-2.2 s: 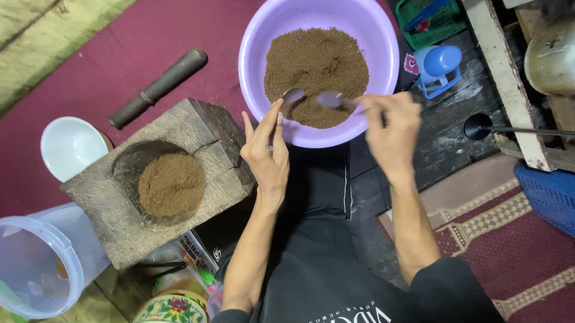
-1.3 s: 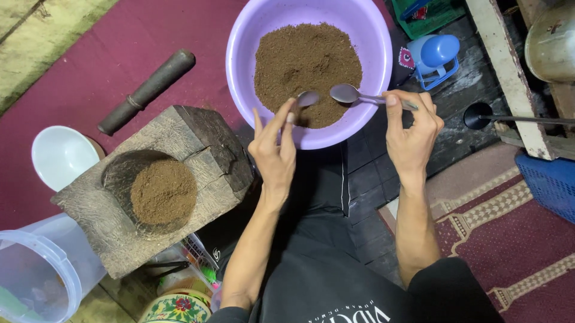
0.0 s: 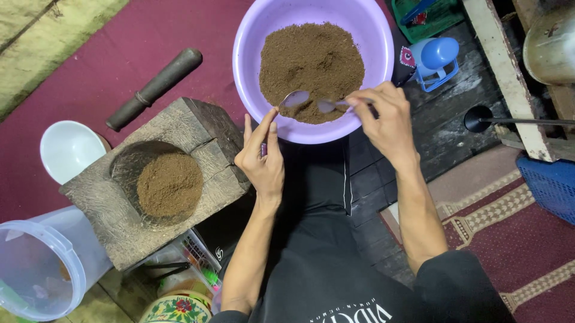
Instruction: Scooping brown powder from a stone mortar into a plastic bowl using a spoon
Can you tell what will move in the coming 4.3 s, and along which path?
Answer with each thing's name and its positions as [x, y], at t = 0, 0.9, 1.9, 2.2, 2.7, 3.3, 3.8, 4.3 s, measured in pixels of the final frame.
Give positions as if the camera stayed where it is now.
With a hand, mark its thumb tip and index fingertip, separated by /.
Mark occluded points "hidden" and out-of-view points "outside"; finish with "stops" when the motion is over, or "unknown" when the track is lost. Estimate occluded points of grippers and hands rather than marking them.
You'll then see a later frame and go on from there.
metal spoon: [343, 105] [363, 91] [328, 117] [368, 94] [365, 95] stops
right hand: [351, 98]/[349, 101] [368, 81]/[369, 88] [335, 118]/[332, 118] [383, 96]/[380, 97] [372, 95]/[371, 96] [368, 96]/[369, 97] stops

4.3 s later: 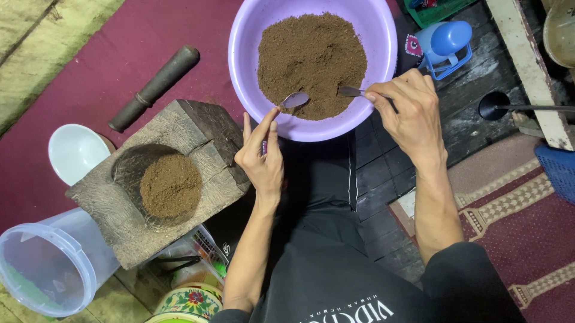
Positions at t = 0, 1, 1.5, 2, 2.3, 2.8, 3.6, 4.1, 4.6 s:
metal spoon: [362, 92] [361, 94] [354, 88] [379, 79] [355, 77] [355, 44] [307, 22] [346, 62] [327, 97]
metal spoon: [282, 106] [284, 104] [286, 99] [278, 101] [287, 100] [267, 83] [263, 86] [261, 87] [255, 92]
left hand: [274, 121]/[276, 109] [277, 120]/[279, 106] [278, 100]/[279, 86] [274, 110]/[275, 95] [279, 98]/[280, 83] [260, 93]/[257, 78] [253, 100]/[254, 89] [254, 100]/[254, 87] [252, 108]/[251, 94]
right hand: [366, 91]/[369, 93] [364, 93]/[365, 95] [355, 76]/[353, 75] [389, 72]/[390, 67] [361, 68]/[359, 63] [371, 42]/[367, 33] [319, 13]/[318, 13] [356, 62]/[354, 60] [339, 109]/[334, 105]

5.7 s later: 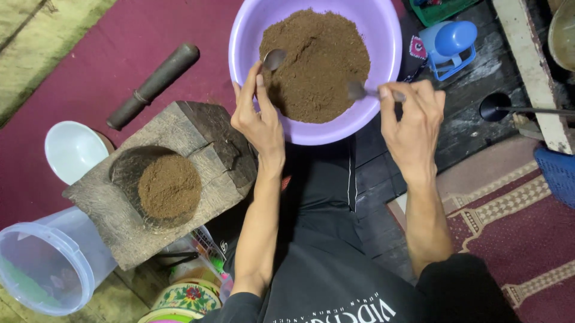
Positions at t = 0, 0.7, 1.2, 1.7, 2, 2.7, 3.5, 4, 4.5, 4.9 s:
metal spoon: [372, 92] [334, 47] [326, 70] [316, 18] [314, 20] [310, 43] [356, 77] [338, 79] [359, 74] [352, 75]
metal spoon: [265, 67] [254, 77] [263, 84] [263, 85] [262, 84] [260, 87] [271, 74] [271, 79] [281, 91] [281, 92]
left hand: [259, 78]/[258, 62] [246, 95]/[241, 80] [259, 104]/[258, 85] [262, 113]/[255, 93] [258, 111]/[252, 93] [254, 111]/[251, 93] [267, 96]/[263, 77] [273, 113]/[270, 93] [277, 117]/[277, 96] [276, 118]/[277, 99]
right hand: [384, 90]/[383, 91] [345, 47]/[340, 43] [341, 82]/[335, 77] [338, 7]/[331, 12] [334, 7]/[330, 14] [328, 31]/[323, 36] [371, 97]/[365, 95] [354, 91]/[347, 88] [372, 82]/[366, 80] [361, 77]/[357, 74]

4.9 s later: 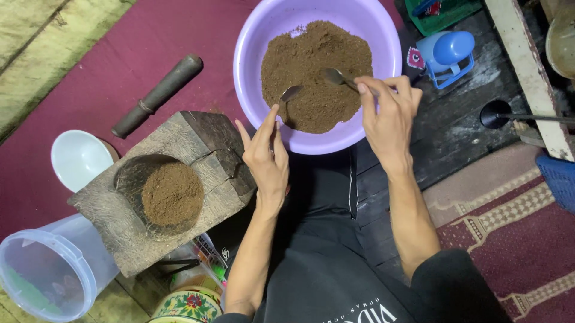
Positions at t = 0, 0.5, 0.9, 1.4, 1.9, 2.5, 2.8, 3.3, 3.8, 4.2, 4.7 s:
metal spoon: [350, 83] [322, 48] [316, 43] [364, 84] [337, 118] [327, 91] [355, 104] [362, 106] [357, 110] [351, 121] [186, 198]
metal spoon: [281, 100] [269, 96] [272, 95] [274, 97] [281, 103] [275, 86] [281, 100] [270, 89] [275, 97] [270, 113] [264, 111]
left hand: [277, 126]/[278, 107] [262, 124]/[260, 105] [262, 123]/[261, 106] [264, 123]/[262, 105] [271, 129]/[269, 113] [267, 113]/[266, 98] [269, 128]/[270, 115] [267, 125]/[267, 109] [275, 118]/[254, 101] [240, 192]/[249, 159] outside/[103, 266]
right hand: [360, 86]/[356, 83] [338, 37]/[335, 41] [329, 32]/[327, 35] [378, 81]/[378, 80] [352, 128]/[349, 125] [336, 102]/[333, 99] [372, 112]/[369, 107] [380, 112]/[373, 106] [378, 117]/[370, 112] [376, 136]/[367, 129] [209, 196]/[200, 193]

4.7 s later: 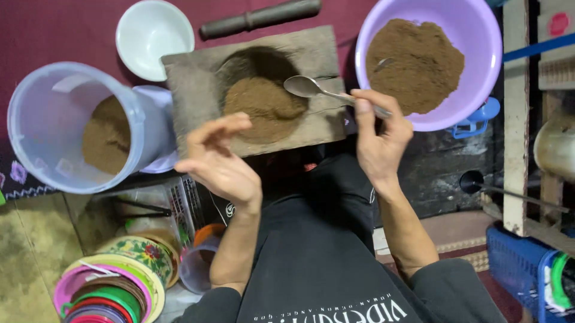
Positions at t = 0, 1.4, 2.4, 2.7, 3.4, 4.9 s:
metal spoon: [334, 94] [260, 70] [241, 74] [249, 129] [257, 97] [294, 107]
left hand: [176, 170]/[224, 121] [118, 128]/[165, 88] [121, 127]/[167, 86] [119, 124]/[168, 86] [123, 118]/[176, 86] [128, 121]/[172, 83]
right hand: [361, 100]/[356, 93] [271, 59]/[280, 60] [251, 72]/[251, 69] [266, 142]/[269, 138] [283, 115]/[275, 110] [300, 98]/[298, 98]

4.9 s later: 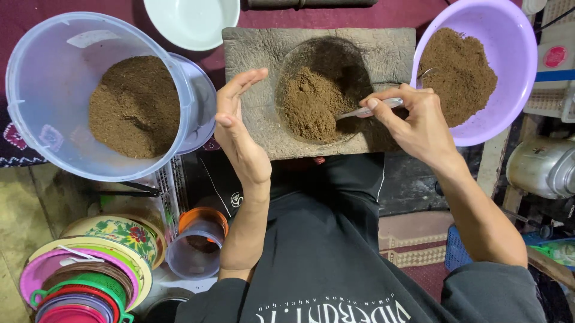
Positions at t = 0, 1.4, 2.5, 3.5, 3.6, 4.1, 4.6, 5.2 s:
metal spoon: [361, 112] [444, 99] [552, 116] [318, 113] [328, 120] [322, 115] [312, 114] [315, 130]
left hand: [215, 116]/[253, 70] [317, 127]/[365, 71] [460, 101]/[471, 75] [248, 88]/[255, 81] [249, 87]/[256, 81] [249, 83]/[254, 80] [253, 84]/[257, 80] [255, 85]/[257, 81]
right hand: [373, 103]/[367, 103] [487, 78]/[478, 73] [567, 136]/[558, 127] [333, 134]/[327, 123] [350, 139]/[343, 132] [348, 132]/[341, 129] [333, 140]/[322, 135] [335, 155]/[333, 154]

